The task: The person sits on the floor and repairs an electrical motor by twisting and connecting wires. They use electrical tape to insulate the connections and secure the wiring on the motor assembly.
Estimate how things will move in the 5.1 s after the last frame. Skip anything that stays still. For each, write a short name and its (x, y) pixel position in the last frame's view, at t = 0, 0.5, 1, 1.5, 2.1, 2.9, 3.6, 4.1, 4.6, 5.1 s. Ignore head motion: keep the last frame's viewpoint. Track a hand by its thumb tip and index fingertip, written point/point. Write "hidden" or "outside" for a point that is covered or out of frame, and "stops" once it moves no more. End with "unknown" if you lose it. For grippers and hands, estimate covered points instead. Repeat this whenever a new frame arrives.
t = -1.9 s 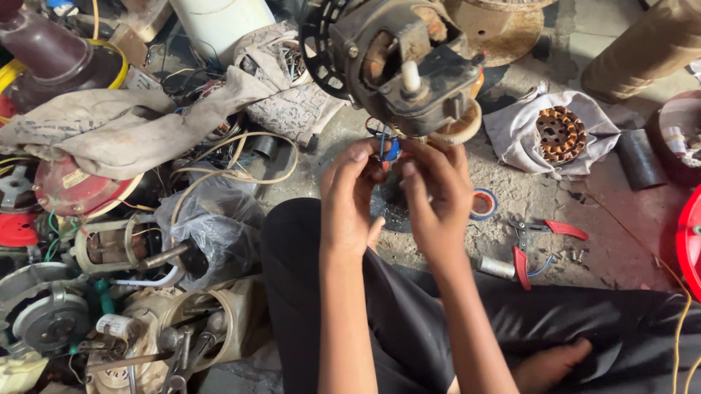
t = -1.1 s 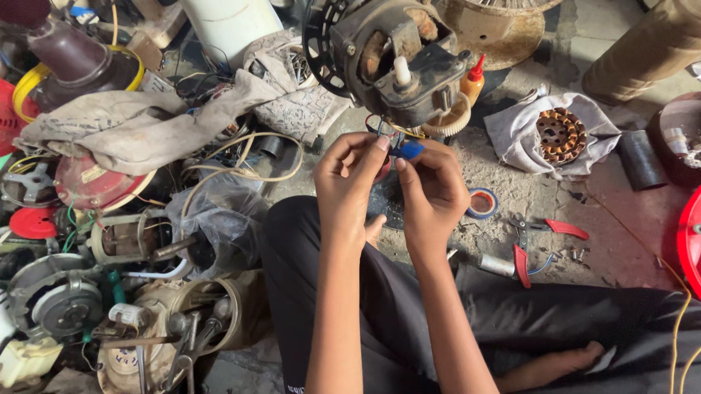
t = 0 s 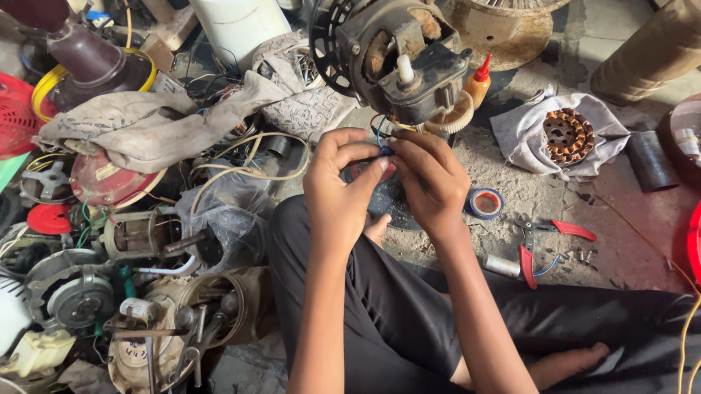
short strip of blue tape: (386, 152) (388, 144) (387, 137) (396, 138) (389, 152) (393, 151) (390, 150) (398, 146) (402, 139) (397, 133)
left hand: (382, 161)/(365, 138) (378, 152)/(360, 127) (379, 148)/(352, 139) (389, 154)/(360, 139) (381, 154)/(360, 144) (383, 151)/(358, 140) (377, 152)/(347, 147) (382, 148)/(348, 153) (386, 151)/(349, 148) (387, 153)/(356, 150)
right hand: (396, 156)/(398, 142) (395, 153)/(401, 143) (397, 157)/(400, 146) (409, 158)/(417, 140) (405, 168)/(412, 161) (398, 158)/(400, 147) (394, 159)/(398, 141) (399, 181)/(402, 160) (408, 158)/(403, 152) (405, 150)/(397, 143)

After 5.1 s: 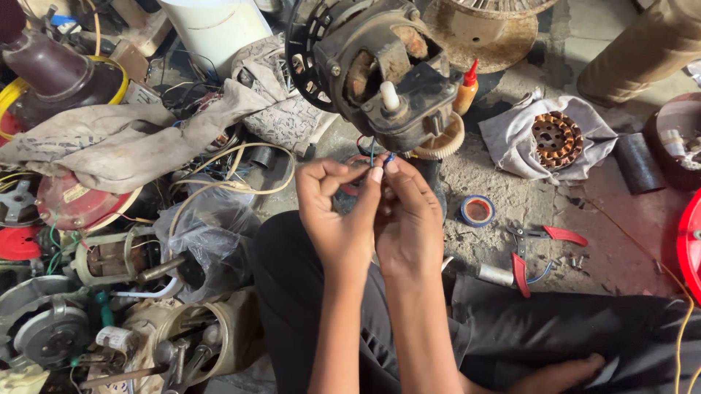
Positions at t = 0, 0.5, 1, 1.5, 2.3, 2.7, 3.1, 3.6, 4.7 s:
roll of blue electrical tape: (475, 210) (475, 210) (475, 210) (475, 210) (495, 221) (504, 282) (480, 306) (454, 308) outside
long strip of blue tape: hidden hidden hidden hidden hidden hidden hidden (421, 303) outside
left hand: (378, 171)/(345, 169) (374, 175)/(351, 167) (368, 174)/(353, 173) (296, 188)/(287, 192) (359, 215)/(352, 207) (525, 310)/(501, 264) (470, 277)/(474, 273) (398, 302)/(401, 302) (430, 288)/(574, 196)
right hand: (395, 165)/(387, 158) (396, 165)/(387, 166) (391, 163)/(382, 154) (414, 168)/(395, 163) (490, 239)/(498, 224) (497, 286)/(497, 272) (466, 326)/(477, 294) (440, 330)/(458, 312) (567, 315)/(528, 239)

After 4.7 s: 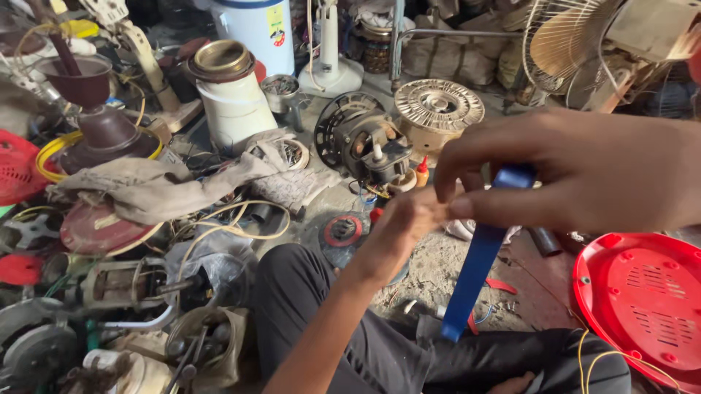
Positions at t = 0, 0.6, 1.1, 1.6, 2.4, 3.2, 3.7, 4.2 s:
roll of blue electrical tape: (513, 182) (547, 206) (510, 283) (484, 336) hidden (444, 234) stops
long strip of blue tape: (473, 274) (514, 230) (421, 289) (355, 332) (384, 265) (420, 290) (426, 286) (395, 227)
thin coloured motor wires: (363, 192) (363, 192) (363, 192) (363, 192) (363, 192) (363, 192) (364, 177) (371, 180)
left hand: (406, 200)/(473, 188) (505, 238)/(503, 269) (457, 338)/(440, 358) (327, 300)/(363, 309) (368, 245)/(399, 260) (366, 222)/(388, 225) (374, 184)/(373, 187) (380, 197)/(372, 186)
right hand: (460, 210)/(449, 196) (532, 234)/(500, 202) (474, 354)/(462, 348) (486, 313)/(485, 279) (431, 233)/(430, 226) (431, 273)/(433, 269) (424, 270)/(427, 268) (400, 227)/(402, 221)

